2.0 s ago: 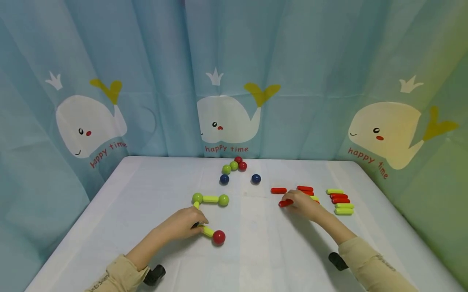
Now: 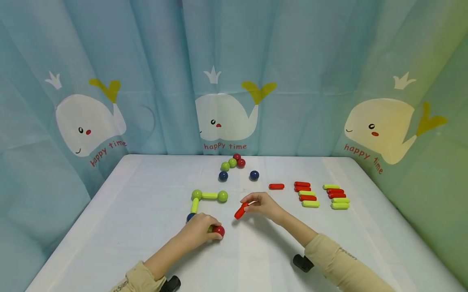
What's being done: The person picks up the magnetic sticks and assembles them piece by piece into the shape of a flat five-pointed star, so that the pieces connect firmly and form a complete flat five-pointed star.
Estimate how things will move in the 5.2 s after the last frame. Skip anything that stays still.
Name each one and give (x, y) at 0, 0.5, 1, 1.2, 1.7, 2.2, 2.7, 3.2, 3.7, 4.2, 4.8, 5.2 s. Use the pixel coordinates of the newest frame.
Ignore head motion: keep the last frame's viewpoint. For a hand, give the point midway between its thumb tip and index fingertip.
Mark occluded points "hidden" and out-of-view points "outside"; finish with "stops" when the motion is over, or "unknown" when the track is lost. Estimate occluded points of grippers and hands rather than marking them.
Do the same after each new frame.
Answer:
red magnetic stick: (241, 211) (229, 220) (226, 215) stops
red magnetic ball: (241, 163) (241, 163) (241, 163) (241, 163) (241, 163) (241, 163) (241, 163) (241, 162) (241, 164) (241, 166) (244, 167) (243, 172)
right hand: (252, 207) (240, 216) (239, 211) (239, 209) (244, 200) (250, 178) (252, 162) (250, 162) (249, 166) (249, 166) (251, 168) (251, 173)

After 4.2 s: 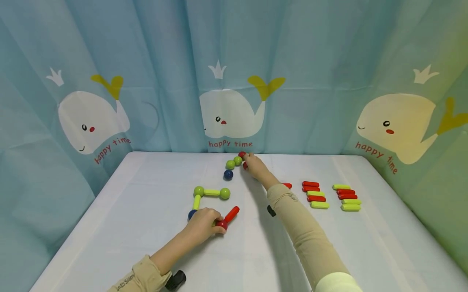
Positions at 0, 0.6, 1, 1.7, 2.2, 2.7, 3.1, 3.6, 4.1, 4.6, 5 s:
magnetic stick and ball assembly: (208, 208) (209, 208) (209, 208) (211, 208) (214, 208) (214, 209) (214, 208) (214, 209) (216, 208) (219, 206) (225, 208)
red magnetic stick: (232, 214) (232, 214) (232, 214) (232, 214) (232, 214) (232, 214) (232, 214) (232, 214) (232, 214) (235, 220) (240, 220)
red magnetic ball: (246, 165) (249, 166) (248, 172) (243, 202) (243, 206) (243, 208) (243, 208) (243, 208) (243, 208) (246, 210) (250, 211)
red magnetic stick: (287, 186) (287, 186) (287, 186) (287, 186) (287, 186) (287, 186) (287, 186) (282, 187) (255, 191) (241, 196) (244, 198)
left hand: (232, 229) (232, 229) (233, 228) (234, 229) (234, 228) (234, 228) (234, 227) (224, 196) (215, 192) (218, 192) (224, 193)
right hand: (255, 164) (258, 167) (257, 173) (252, 201) (252, 205) (254, 202) (281, 186) (291, 187) (263, 186) (249, 192) (252, 196)

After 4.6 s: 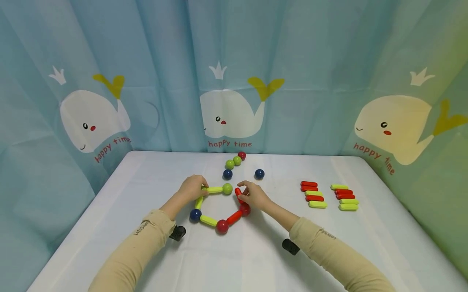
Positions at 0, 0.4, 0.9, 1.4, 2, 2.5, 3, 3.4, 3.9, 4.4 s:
magnetic stick and ball assembly: (219, 205) (224, 207) (243, 207) (244, 208) (238, 204) stops
red magnetic stick: (234, 218) (239, 219) (262, 210) (263, 211) (256, 209) stops
red magnetic ball: (245, 209) (249, 210) hidden hidden hidden hidden (260, 198) stops
red magnetic stick: (240, 195) (243, 197) (252, 191) (253, 192) (248, 190) stops
left hand: (217, 191) (224, 192) (234, 201) (238, 209) (233, 205) (233, 204) (233, 204) (254, 217) (262, 224) (262, 223)
right hand: (248, 191) (251, 195) (261, 192) (264, 195) (259, 192) (260, 193) (260, 192) (274, 193) (306, 198) (327, 202)

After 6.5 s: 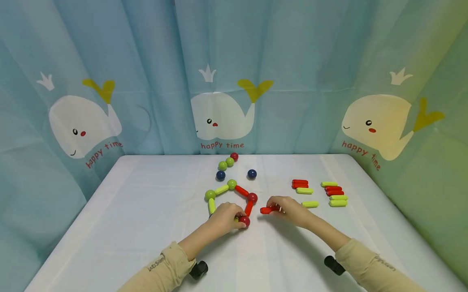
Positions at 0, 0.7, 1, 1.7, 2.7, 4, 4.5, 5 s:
magnetic stick and ball assembly: (231, 204) (231, 204) (230, 204) (231, 204) (231, 204) (219, 205) stops
red magnetic stick: (249, 208) (249, 208) (249, 208) (249, 208) (249, 208) (237, 207) stops
red magnetic ball: (252, 198) (252, 198) (252, 198) (252, 198) (252, 198) (239, 195) stops
red magnetic stick: (242, 191) (242, 191) (242, 191) (242, 191) (242, 191) (228, 190) stops
red magnetic stick: (269, 209) (257, 217) (258, 219) (258, 219) (258, 219) (248, 216) stops
red magnetic stick: (300, 186) (300, 186) (300, 186) (299, 186) (298, 186) (255, 196) (249, 201) (249, 202)
left hand: (255, 222) (255, 223) (255, 222) (255, 222) (254, 222) (244, 222) stops
right hand: (279, 211) (268, 217) (281, 203) (313, 185) (307, 187) (264, 198) (257, 200) (256, 198)

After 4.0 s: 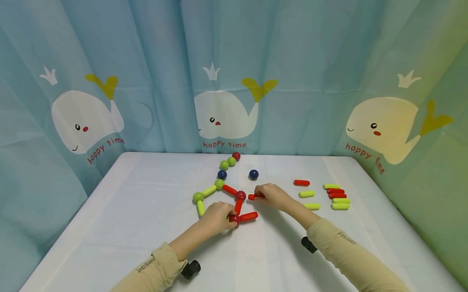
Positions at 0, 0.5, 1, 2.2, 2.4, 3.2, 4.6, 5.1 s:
red magnetic stick: (256, 196) (250, 201) stops
red magnetic ball: (236, 157) (236, 157) (236, 157) (236, 156) (236, 156) (242, 162) (259, 190) (260, 212)
right hand: (265, 199) (259, 201) (257, 199) (246, 157) (247, 158) (249, 162) (267, 191) (268, 212)

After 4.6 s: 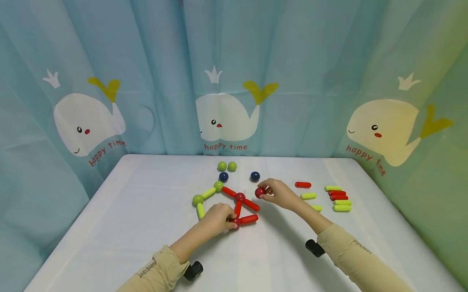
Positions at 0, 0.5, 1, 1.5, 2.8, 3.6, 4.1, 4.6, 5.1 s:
red magnetic stick: (238, 209) (238, 209) (238, 209) (239, 209) (225, 227) (217, 224) (220, 224) hidden hidden
red magnetic ball: (240, 198) (240, 198) (240, 198) (241, 197) (241, 223) (233, 223) stops
red magnetic stick: (229, 192) (229, 192) (229, 192) (230, 192) (241, 210) (236, 210) stops
red magnetic stick: (249, 219) (249, 219) (249, 219) (249, 219) (221, 242) (209, 238) (211, 242) stops
red magnetic stick: (251, 205) (251, 205) (251, 205) (251, 206) (237, 238) (225, 238) stops
red magnetic ball: (260, 192) (262, 214) (262, 214) (262, 215) (233, 255) (216, 254) stops
lime green magnetic stick: (315, 208) (315, 208) (315, 208) (315, 208) (315, 208) (315, 208) (313, 208) (313, 208) (305, 207)
left hand: (245, 225) (245, 224) (245, 226) (246, 225) (221, 233) (216, 223) (243, 223) stops
right hand: (269, 193) (270, 215) (269, 216) (270, 216) (301, 213) (321, 208) (322, 210) (322, 210) (314, 210)

